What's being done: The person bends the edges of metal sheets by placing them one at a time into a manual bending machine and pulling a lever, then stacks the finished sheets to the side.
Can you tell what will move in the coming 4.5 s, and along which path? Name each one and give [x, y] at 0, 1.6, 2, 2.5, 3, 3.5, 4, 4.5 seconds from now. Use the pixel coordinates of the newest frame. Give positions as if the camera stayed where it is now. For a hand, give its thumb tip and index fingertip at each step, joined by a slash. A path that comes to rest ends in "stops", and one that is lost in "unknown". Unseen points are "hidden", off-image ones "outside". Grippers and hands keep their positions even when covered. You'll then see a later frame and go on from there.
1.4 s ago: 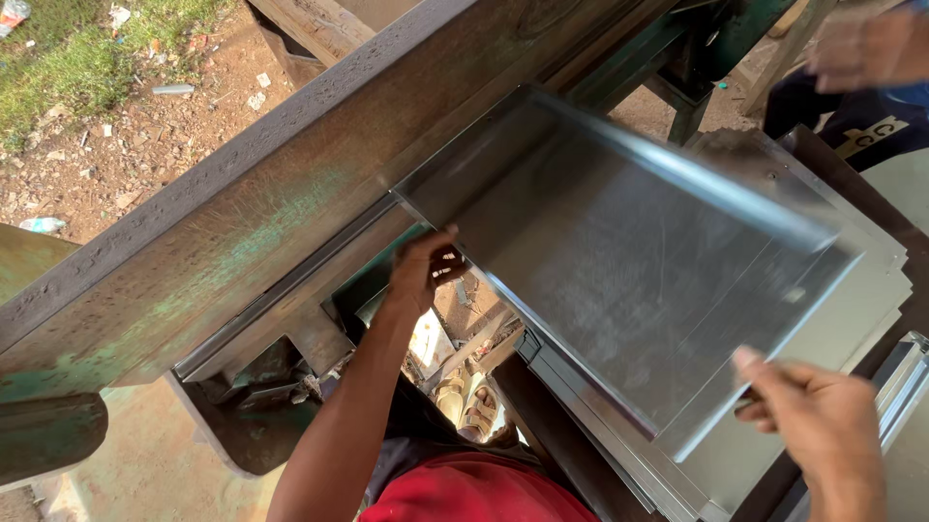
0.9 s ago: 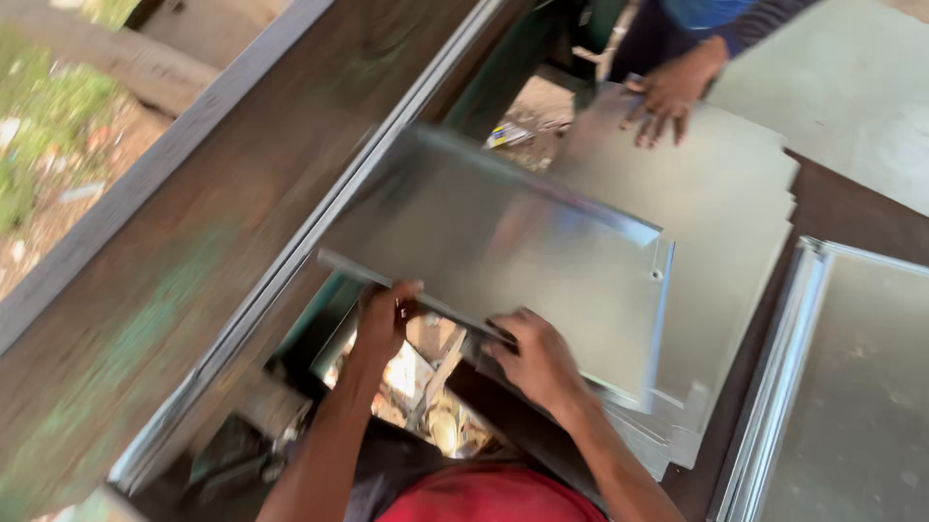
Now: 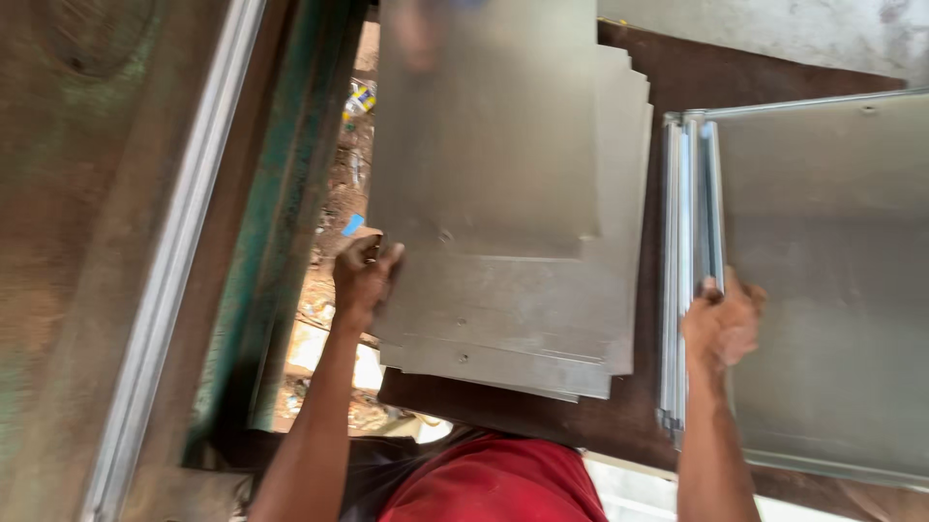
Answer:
metal sheet with folded edges: [832, 290] [630, 351] [630, 351] [630, 351] [630, 351] [630, 351] hidden hidden
metal sheet with notched corners: [489, 123] [323, 158] [312, 178] [323, 138] [250, 164] [223, 163] [222, 161] [240, 160]
left hand: [398, 248]/[385, 242] outside outside [118, 373]/[142, 367] [160, 280]/[164, 284] [152, 278]/[146, 286] [165, 282]/[155, 301] [174, 281]/[164, 301]
right hand: [709, 291]/[722, 277] [460, 214]/[475, 202] [467, 211]/[482, 201] [466, 209]/[483, 205] [409, 275]/[427, 266] [384, 279]/[392, 274] [382, 284]/[391, 271] [383, 287]/[393, 274]

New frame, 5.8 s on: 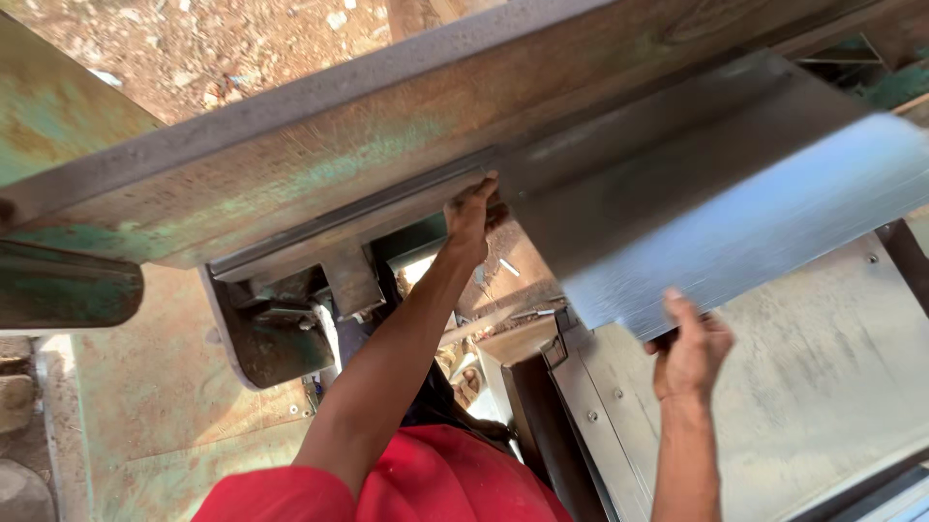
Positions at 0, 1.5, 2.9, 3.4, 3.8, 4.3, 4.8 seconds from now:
metal sheet with notched corners: [704, 191] [667, 195] [704, 61] [745, 59] outside [692, 318] [645, 229]
left hand: [490, 179]/[494, 188] [476, 171]/[478, 175] [506, 134]/[505, 132] [517, 160]/[499, 178] outside [543, 322]/[533, 241] [485, 211]/[477, 220]
right hand: [667, 295]/[661, 308] [619, 306]/[617, 320] [624, 277]/[642, 253] [573, 268]/[643, 206] [763, 315]/[788, 310] [710, 426]/[715, 459] [611, 366]/[619, 357]

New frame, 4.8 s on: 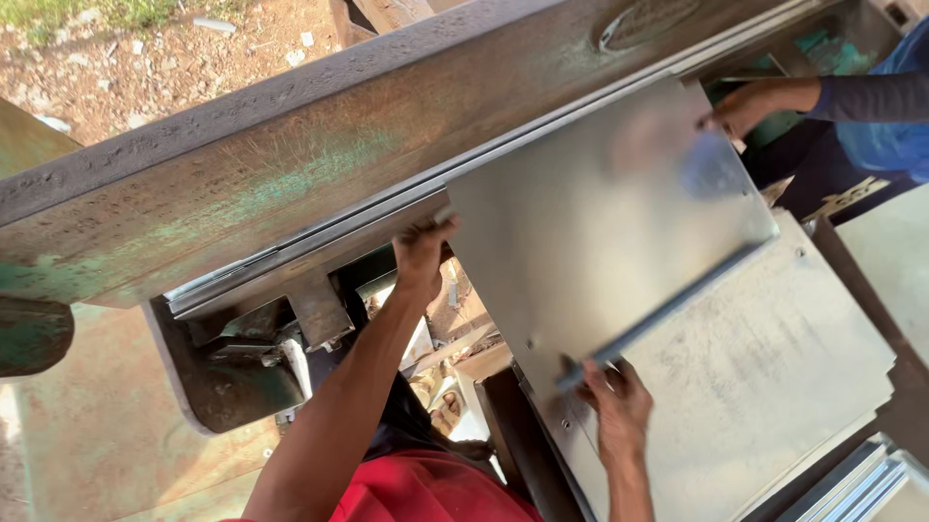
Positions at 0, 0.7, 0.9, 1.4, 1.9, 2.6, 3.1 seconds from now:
metal sheet with notched corners: [610, 232] [599, 199] [600, 197] [608, 198] [612, 200] [620, 145] [584, 211]
left hand: [456, 223]/[449, 233] [444, 193]/[438, 200] [443, 189]/[434, 209] [443, 192]/[429, 210] [443, 194]/[429, 209] [413, 295]/[421, 290] [437, 213]/[440, 220]
right hand: [586, 367]/[595, 359] [555, 328]/[571, 317] [555, 327]/[572, 317] [556, 327]/[574, 317] [559, 329]/[577, 320] [584, 169]/[581, 213] [579, 304]/[572, 311]

